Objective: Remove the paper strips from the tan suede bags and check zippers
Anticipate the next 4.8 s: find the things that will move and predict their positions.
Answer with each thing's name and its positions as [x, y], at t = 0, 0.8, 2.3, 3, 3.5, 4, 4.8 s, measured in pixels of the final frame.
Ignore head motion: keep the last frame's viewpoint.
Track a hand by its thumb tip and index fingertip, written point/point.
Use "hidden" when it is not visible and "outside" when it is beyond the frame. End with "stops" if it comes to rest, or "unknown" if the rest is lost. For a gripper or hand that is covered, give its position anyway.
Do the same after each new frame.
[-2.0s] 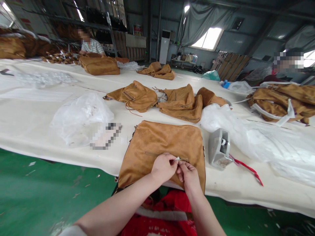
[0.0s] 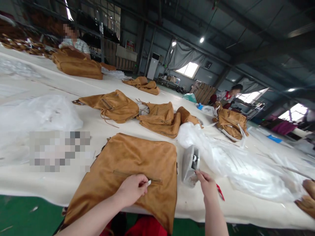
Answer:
small white paper wrap: [149, 183] [150, 182] [145, 193] [144, 195] [141, 199] [143, 193] [142, 194]
left hand: [149, 183]/[148, 191] [148, 185]/[150, 185] [142, 198]/[147, 195] [141, 199]/[142, 194] [139, 192]/[139, 201] [140, 186]/[140, 196] [138, 191]/[139, 197]
right hand: [197, 170]/[196, 172] [194, 185]/[194, 188] [143, 193]/[144, 203] [145, 195]/[142, 200] [141, 196]/[141, 208] [142, 194]/[140, 201] [144, 193]/[140, 202]

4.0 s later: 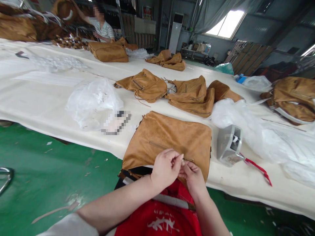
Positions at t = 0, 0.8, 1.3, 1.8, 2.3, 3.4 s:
left hand: [180, 155]/[180, 163] [176, 159]/[177, 164] [178, 169]/[182, 162] [184, 154]/[185, 156] [186, 156]/[185, 157] [189, 154]/[189, 151]
right hand: [181, 162]/[178, 167] [182, 162]/[179, 168] [184, 158]/[182, 170] [184, 166]/[180, 165] [188, 164]/[186, 167] [193, 162]/[190, 165]

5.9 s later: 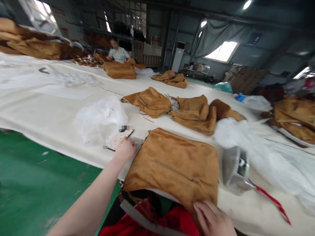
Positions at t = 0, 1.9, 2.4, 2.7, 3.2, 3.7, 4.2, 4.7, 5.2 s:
white paper strip: hidden hidden hidden hidden outside [133, 194] outside outside outside
left hand: [136, 144]/[134, 145] [138, 147]/[138, 142] [133, 144]/[135, 139] [134, 164]/[136, 152] [123, 231]/outside [133, 211]/[138, 202] [102, 219]/[99, 229] outside outside

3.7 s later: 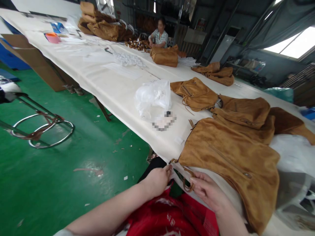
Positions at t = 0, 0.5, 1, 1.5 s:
white paper strip: [170, 170] [143, 186] stops
left hand: [171, 183]/[174, 178] [153, 178]/[148, 184] [145, 188]/[142, 193] [146, 189]/[145, 191]
right hand: [189, 179]/[189, 183] [166, 181]/[163, 183] [179, 173]/[175, 173] [173, 176]/[170, 177]

